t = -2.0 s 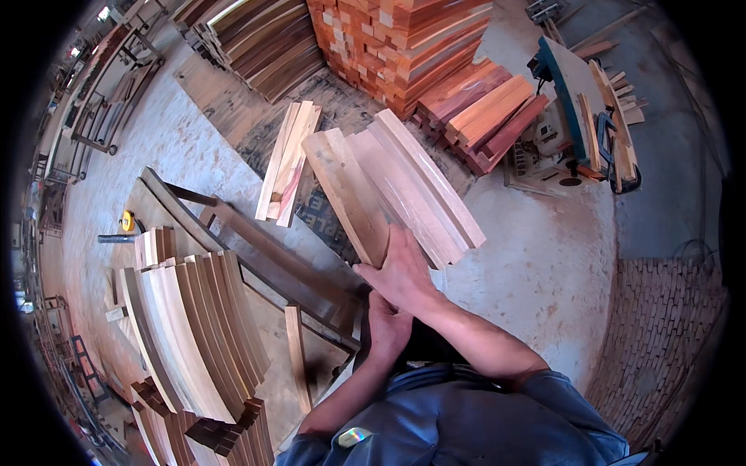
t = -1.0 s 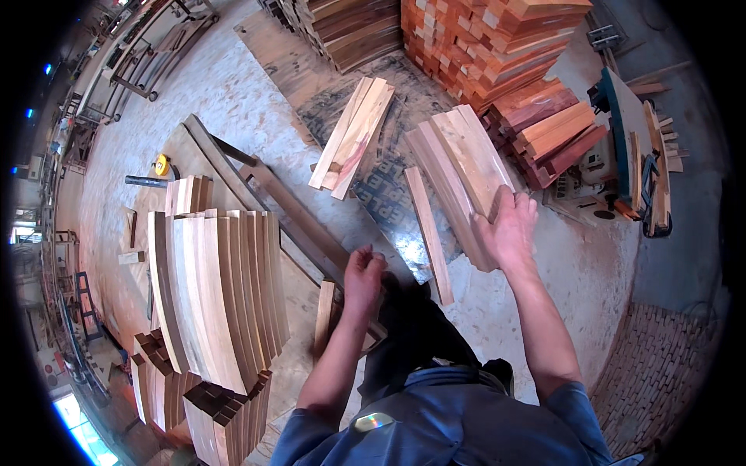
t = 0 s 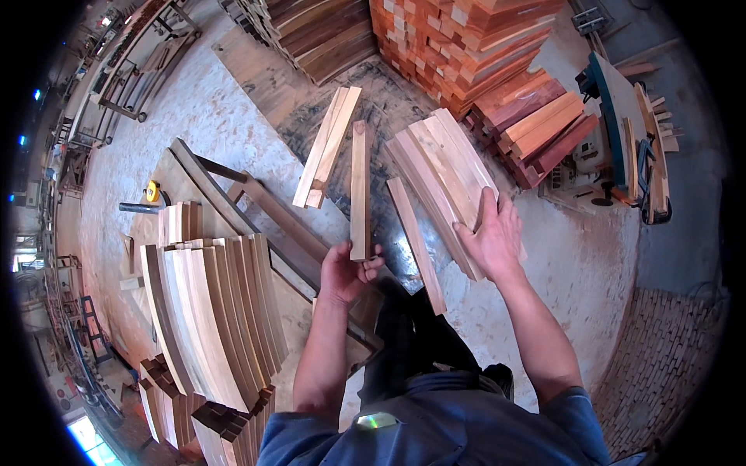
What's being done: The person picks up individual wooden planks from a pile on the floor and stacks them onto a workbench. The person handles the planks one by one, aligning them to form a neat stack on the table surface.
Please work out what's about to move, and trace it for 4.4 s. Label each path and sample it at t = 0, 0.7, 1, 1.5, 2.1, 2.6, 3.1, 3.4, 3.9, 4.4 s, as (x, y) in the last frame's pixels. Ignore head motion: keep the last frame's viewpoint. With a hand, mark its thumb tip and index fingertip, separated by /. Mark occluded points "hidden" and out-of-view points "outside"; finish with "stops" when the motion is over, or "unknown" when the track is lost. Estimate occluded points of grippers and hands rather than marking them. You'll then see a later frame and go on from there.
pale plank with dark knot: (335, 146) (335, 146) (335, 146) (335, 146) (341, 175) (353, 185) stops
pale yellowish plank: (319, 147) (319, 147) (319, 147) (319, 147) (319, 147) (319, 147) (321, 146) (325, 166) (382, 199) (421, 204)
left hand: (350, 238)/(364, 243) (385, 256)/(381, 252) (374, 241)/(362, 236) (307, 205)/(313, 209) (324, 233)/(331, 236) (348, 251)/(349, 243) (318, 199)/(303, 194) (323, 210)/(335, 211) (393, 274)/(396, 264) (448, 286)/(438, 272)

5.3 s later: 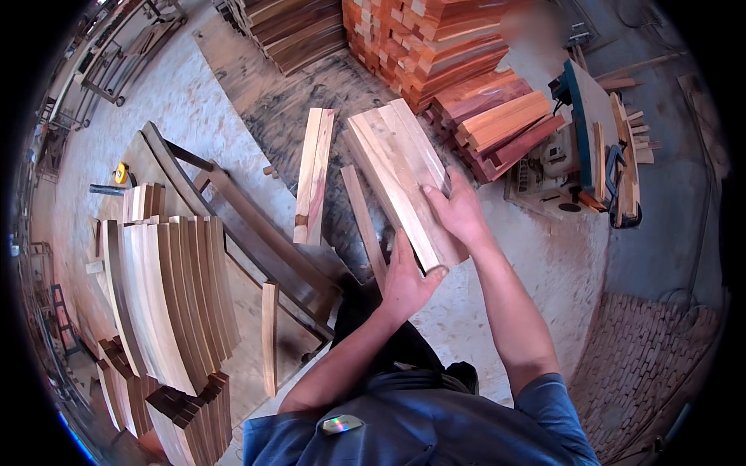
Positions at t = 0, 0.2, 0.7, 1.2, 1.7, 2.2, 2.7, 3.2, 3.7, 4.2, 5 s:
left hand: (441, 271)/(400, 228) (448, 275)/(402, 229) (453, 269)/(405, 227) (444, 247)/(408, 218) (444, 245)/(408, 216) (455, 263)/(414, 238) (456, 265)/(417, 242) (459, 263)/(420, 241) (434, 280)/(408, 253) (429, 271)/(438, 270) (426, 262)/(422, 255)
right hand: (427, 189)/(451, 169) (433, 184)/(452, 169) (426, 188)/(456, 163) (449, 172)/(461, 166) (442, 179)/(464, 161) (478, 203)/(470, 205) (495, 204)/(476, 205) unknown

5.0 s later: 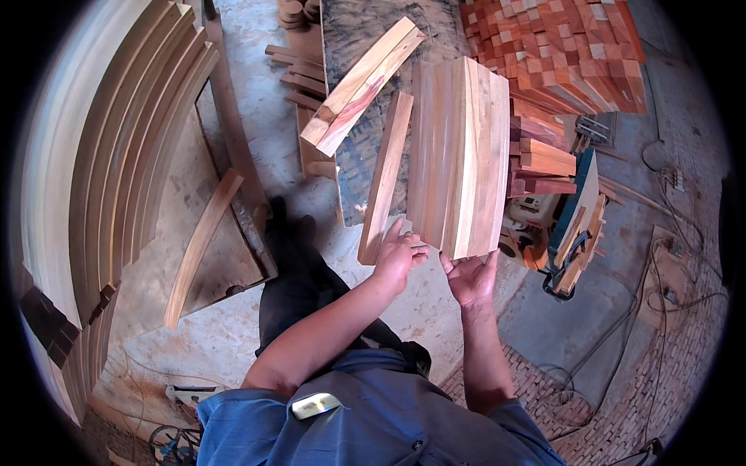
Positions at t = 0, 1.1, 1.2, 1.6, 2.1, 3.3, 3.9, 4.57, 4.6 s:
red-streaked pale plank: (369, 91) (369, 91) (369, 91) (369, 91) (369, 91) (372, 85) (357, 138) (379, 171) (379, 171)
pale plank with dark knot: (356, 79) (356, 79) (356, 79) (356, 79) (356, 79) (367, 67) (353, 122) (367, 164) (368, 163)
left hand: (412, 234)/(402, 224) (416, 242)/(415, 218) (417, 242)/(415, 217) (427, 249)/(427, 219) (442, 258)/(449, 230) (339, 149)/(316, 103) (342, 220)/(313, 191) (369, 249)/(335, 221) (365, 248)/(335, 219)
right hand: (499, 246)/(466, 231) (468, 258)/(438, 256) (469, 258)/(439, 255) (467, 258)/(440, 256) (464, 258)/(435, 253) (354, 236)/(362, 224) (379, 225)/(365, 226) (392, 211)/(359, 208) (395, 211)/(359, 208)

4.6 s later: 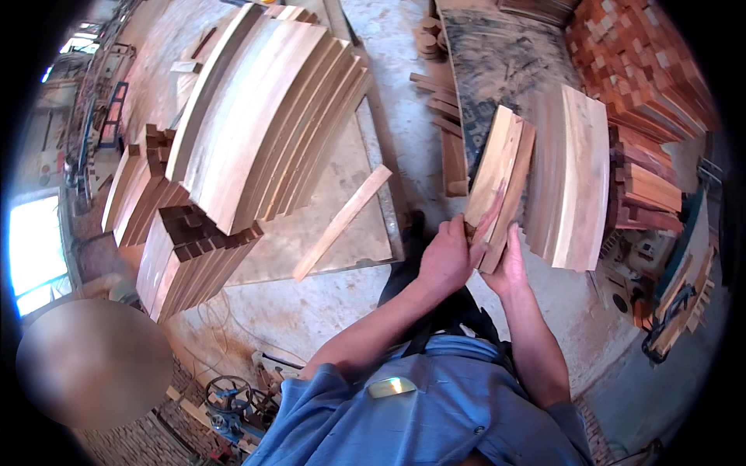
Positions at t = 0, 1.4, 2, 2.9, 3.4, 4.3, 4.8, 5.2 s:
red-streaked pale plank: (499, 186) (500, 192) (374, 252) (329, 265) stops
pale plank with dark knot: (486, 174) (483, 188) (354, 250) (316, 267) stops
pinkish-brown wooden plank: (509, 196) (512, 198) (397, 251) (378, 245) (377, 271) (358, 258) (343, 239) (327, 251)
light brown wooden plank: (342, 221) (344, 217) (336, 237) (312, 238) (322, 245) (314, 231) (302, 239) (309, 239)
left hand: (478, 249)/(457, 221) (317, 272)/(305, 261) (328, 290)/(337, 297) (302, 283)/(306, 285) (307, 290)/(316, 295) (309, 280)/(306, 271) (295, 290)/(299, 282) (304, 287)/(309, 280)
right hand: (509, 223)/(480, 218) (520, 228)/(471, 208) (404, 288)/(378, 268) (373, 272)/(373, 266) (392, 292)/(371, 287) (356, 291)/(362, 281) (346, 284)/(351, 261) (327, 278)/(340, 271)

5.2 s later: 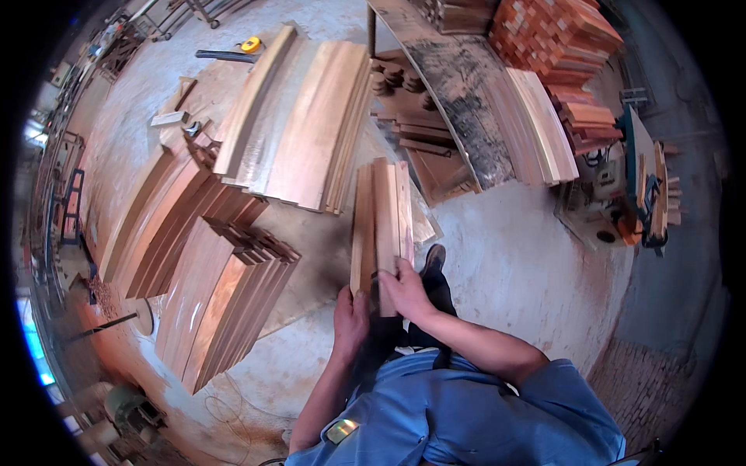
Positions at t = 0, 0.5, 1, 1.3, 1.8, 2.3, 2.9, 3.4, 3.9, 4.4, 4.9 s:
red-streaked pale plank: (404, 213) (406, 222) (408, 228) (453, 213) (490, 87) (483, 77) stops
pale plank with dark knot: (394, 210) (389, 230) (389, 232) (432, 219) (473, 91) (472, 79) stops
pinkish-brown wooden plank: (386, 235) (372, 233) (378, 232) (403, 211) (448, 77) (453, 61) (447, 67) stops
light brown wooden plank: (362, 233) (359, 234) (365, 236) (393, 212) (439, 73) (443, 56) (436, 62) stops
left hand: (361, 293)/(360, 288) (369, 300)/(346, 289) (378, 301)/(375, 291) (394, 281)/(397, 279) (441, 126)/(426, 128) (438, 101)/(419, 88) (426, 193)/(396, 167) (332, 202)/(254, 195) (309, 199)/(243, 199) (305, 196)/(246, 198) (317, 195)/(266, 195)
right hand: (383, 272)/(389, 266) (394, 265)/(395, 273) (400, 266)/(385, 269) (437, 260)/(427, 255) (476, 116)/(458, 121) (491, 117)/(466, 108) (490, 121)/(473, 136) (511, 205)/(502, 216) (520, 220)/(511, 228) (524, 222)/(518, 229) (523, 217)/(519, 223)

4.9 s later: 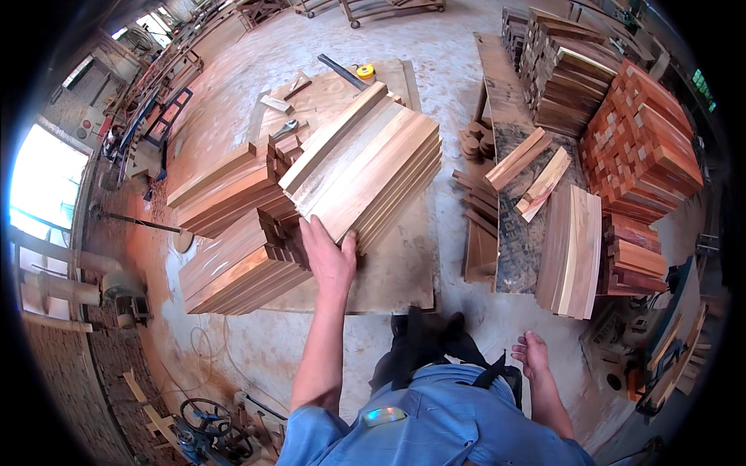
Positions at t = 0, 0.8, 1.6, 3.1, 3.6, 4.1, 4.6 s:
bunch of pale curved planks: (373, 171) (373, 170) (376, 170) (422, 264) (400, 270) (400, 266) (389, 264)
left hand: (349, 234)/(311, 216) (349, 236)/(316, 199) (370, 217)/(343, 177) (409, 311)/(396, 265) (400, 301)/(385, 266) (404, 298)/(384, 264) (392, 297)/(368, 264)
right hand: (529, 331)/(524, 335) (522, 337)/(517, 341) (516, 338)/(511, 342) (511, 341)/(505, 345) (513, 340)/(508, 344) (500, 266)/(494, 271) (495, 201)/(489, 207)

